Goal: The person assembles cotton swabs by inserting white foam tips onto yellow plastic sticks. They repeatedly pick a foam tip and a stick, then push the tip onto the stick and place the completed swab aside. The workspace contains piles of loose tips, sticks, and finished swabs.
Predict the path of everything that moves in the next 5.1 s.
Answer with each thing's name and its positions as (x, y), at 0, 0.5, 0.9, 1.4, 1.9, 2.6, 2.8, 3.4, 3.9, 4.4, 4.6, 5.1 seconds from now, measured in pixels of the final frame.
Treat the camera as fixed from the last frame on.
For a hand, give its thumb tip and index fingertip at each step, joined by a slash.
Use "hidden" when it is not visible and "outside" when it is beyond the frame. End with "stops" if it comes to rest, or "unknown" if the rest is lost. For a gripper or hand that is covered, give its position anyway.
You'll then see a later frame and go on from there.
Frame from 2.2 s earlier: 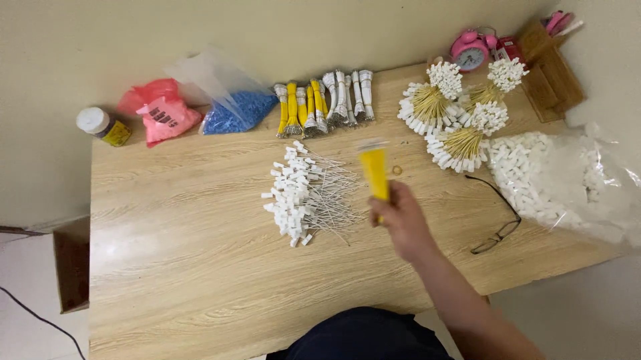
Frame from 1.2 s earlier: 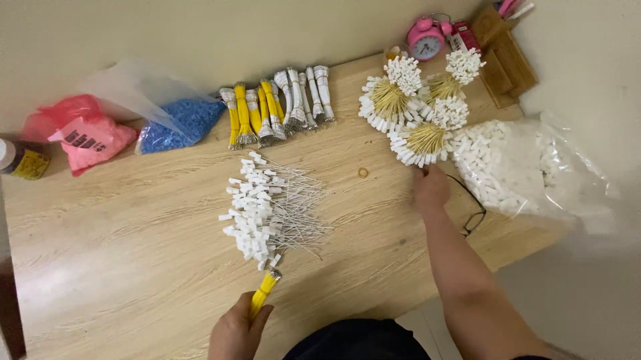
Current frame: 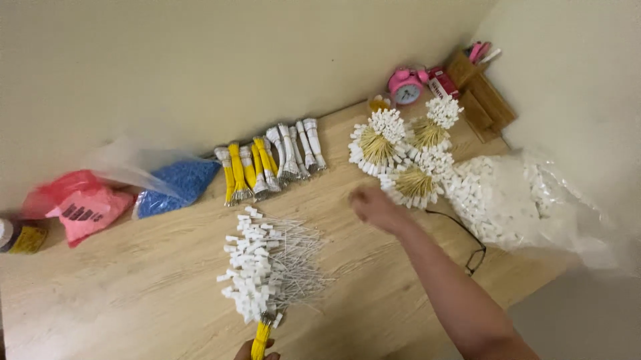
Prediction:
bundle of yellow sticks: hidden hidden hidden (330, 295) (332, 332) (343, 332) (337, 329) (326, 327) (333, 319) (300, 321) (301, 322) (312, 317)
right hand: (352, 202)/(346, 201) (388, 86)/(398, 89) (394, 67)/(398, 69) (340, 259)/(330, 237) (343, 314)/(353, 269) (355, 328)/(355, 325) (345, 330)/(352, 325) (337, 325)/(341, 323) (352, 299)/(350, 301) (320, 318)/(321, 304) (313, 320)/(309, 318) (343, 324)/(339, 330)

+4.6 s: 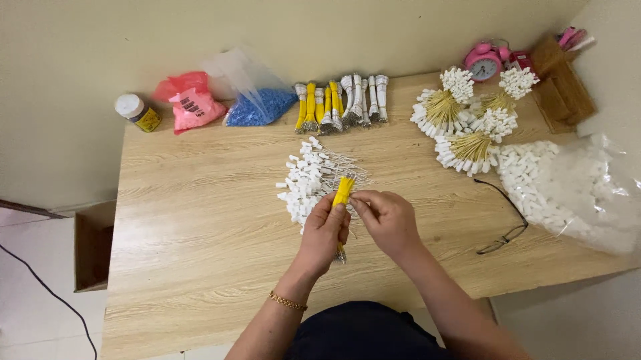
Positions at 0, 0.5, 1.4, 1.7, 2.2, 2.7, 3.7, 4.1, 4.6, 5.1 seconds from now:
bundle of yellow sticks: (342, 203) (352, 197) (337, 196) (364, 209) (347, 232) (357, 237) (392, 229) (423, 202) (414, 198) (410, 195)
pile of white tips with white stems: (314, 180) (314, 180) (314, 180) (314, 180) (314, 180) (314, 180) (314, 180) (320, 180) (319, 163) (321, 164)
left hand: (341, 205)/(348, 194) (349, 209)/(350, 190) (339, 202)/(339, 192) (359, 221)/(361, 209) (346, 242)/(341, 221) (355, 250)/(352, 229) (346, 239)/(340, 203) (314, 219)/(309, 194) (327, 205)/(330, 187) (316, 202)/(309, 185)
right hand: (352, 201)/(350, 197) (378, 202)/(373, 208) (357, 205)/(359, 206) (389, 181)/(388, 182) (450, 199)/(452, 199) (470, 198)/(472, 196) (406, 243)/(405, 246) (432, 216)/(441, 207) (416, 207)/(420, 193) (414, 205)/(418, 197)

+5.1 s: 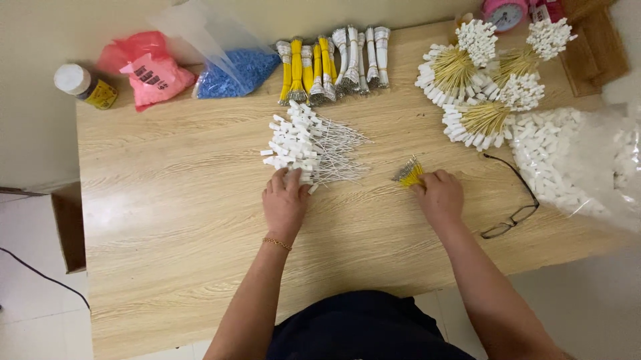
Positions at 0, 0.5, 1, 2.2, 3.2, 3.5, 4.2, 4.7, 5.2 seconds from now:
bundle of yellow sticks: (413, 176) (430, 189) stops
white tip with stem: hidden hidden hidden (298, 173) (316, 207) (316, 213) (323, 219) stops
small bunch of yellow sticks: hidden hidden (402, 178) (377, 169) (357, 216) (359, 217) (352, 213) (356, 209) (351, 207)
left hand: (308, 187)/(299, 169) (299, 184)/(297, 180) (320, 170)/(323, 170) (302, 172)/(300, 163) (320, 209)/(316, 191) (314, 217)/(316, 197) (321, 215)/(328, 197) stops
right hand: (416, 186)/(421, 178) (440, 171)/(439, 167) (404, 180)/(402, 175) (373, 171)/(378, 170) (337, 221)/(336, 213) (345, 220)/(342, 216) (341, 219)/(336, 215) (342, 214)/(344, 210) (340, 211)/(338, 212)

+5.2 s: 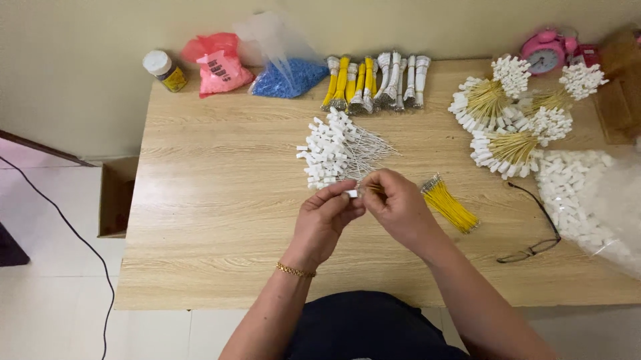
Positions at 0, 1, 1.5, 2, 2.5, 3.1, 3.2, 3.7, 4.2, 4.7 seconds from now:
white tip with stem: (352, 193) (356, 217) (337, 223) (328, 226) stops
white tip with stem: hidden hidden hidden hidden (314, 158) (343, 177) (344, 183) (341, 188) (334, 189) (340, 198)
small bunch of yellow sticks: (376, 188) (376, 217) (357, 216) (374, 202) (376, 180) (358, 178) (364, 186) (370, 193) (364, 195) (363, 198)
left hand: (347, 199)/(354, 185) (351, 216)/(354, 207) (337, 225)/(335, 219) (319, 169)/(315, 158) (319, 162)/(319, 155) (342, 181)/(344, 179) (344, 184)/(346, 183) (335, 183)/(340, 179) (330, 183)/(337, 182) (337, 193)/(342, 192)
right hand: (365, 191)/(363, 191) (366, 221)/(365, 218) (360, 220)/(354, 214) (372, 205)/(374, 202) (370, 185)/(371, 180) (353, 183)/(350, 178) (351, 191)/(351, 181) (359, 196)/(356, 187) (352, 196)/(351, 191) (349, 200)/(350, 197)

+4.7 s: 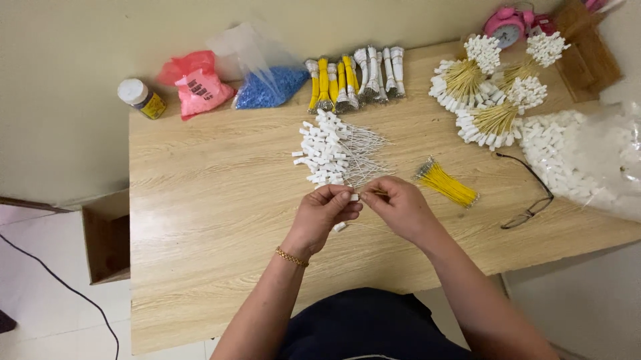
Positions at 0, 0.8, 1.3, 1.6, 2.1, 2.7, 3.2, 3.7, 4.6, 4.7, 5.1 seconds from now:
white tip with stem: (354, 197) (345, 205) stops
white tip with stem: hidden hidden hidden hidden (342, 176) (347, 182) (345, 180) (347, 183) (351, 220) stops
small bunch of yellow sticks: (377, 193) (358, 201) (374, 192) (375, 177) (377, 176) (373, 183) (363, 180) (365, 183) hidden hidden hidden
left hand: (348, 193)/(352, 191) (333, 190)/(330, 184) (326, 170)/(323, 163) (323, 168)/(321, 164) (335, 169)/(347, 168) (339, 173)/(349, 175) (337, 173)/(346, 175) (340, 176)/(347, 178) (314, 165)/(316, 153) (314, 165)/(314, 156) (309, 169)/(307, 162)
right hand: (363, 198)/(363, 195) (356, 207)/(357, 206) (375, 198)/(366, 189) (374, 180)/(370, 175) (360, 177)/(362, 171) (362, 183)/(363, 182) (364, 184)/(360, 180) (359, 184)/(364, 184) (377, 211)/(380, 210) (404, 189)/(406, 184) (435, 182)/(439, 178)

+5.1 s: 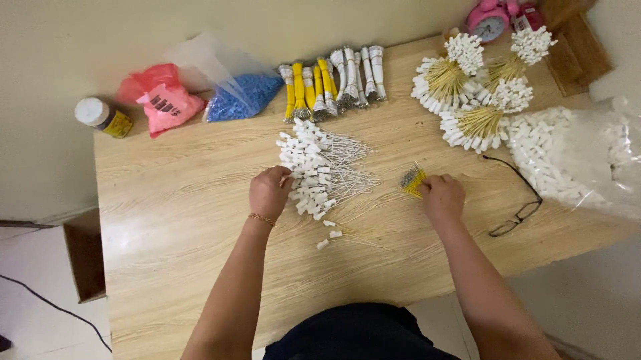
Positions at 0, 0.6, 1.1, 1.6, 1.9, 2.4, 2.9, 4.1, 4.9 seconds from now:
white tip with stem: (291, 176) (270, 182) (326, 191) (334, 202) (329, 203) (320, 198) (328, 204) (334, 223) (331, 219)
small bunch of yellow sticks: hidden (452, 156) (355, 187) (353, 198) (356, 190) (358, 194) (354, 197) (358, 219) (376, 184)
left hand: (291, 181)/(288, 174) (268, 188)/(268, 179) (326, 192)/(331, 186) (333, 200)/(336, 199) (328, 199)/(333, 200) (315, 195)/(318, 192) (321, 197)/(328, 194) (307, 161)/(305, 150) (325, 162)/(323, 153)
right hand: (422, 185)/(427, 181) (457, 162)/(456, 157) (352, 192)/(351, 197) (343, 206)/(344, 198) (345, 195)/(345, 195) (347, 200)/(348, 198) (340, 205)/(345, 203) (352, 225)/(358, 225) (371, 188)/(371, 183)

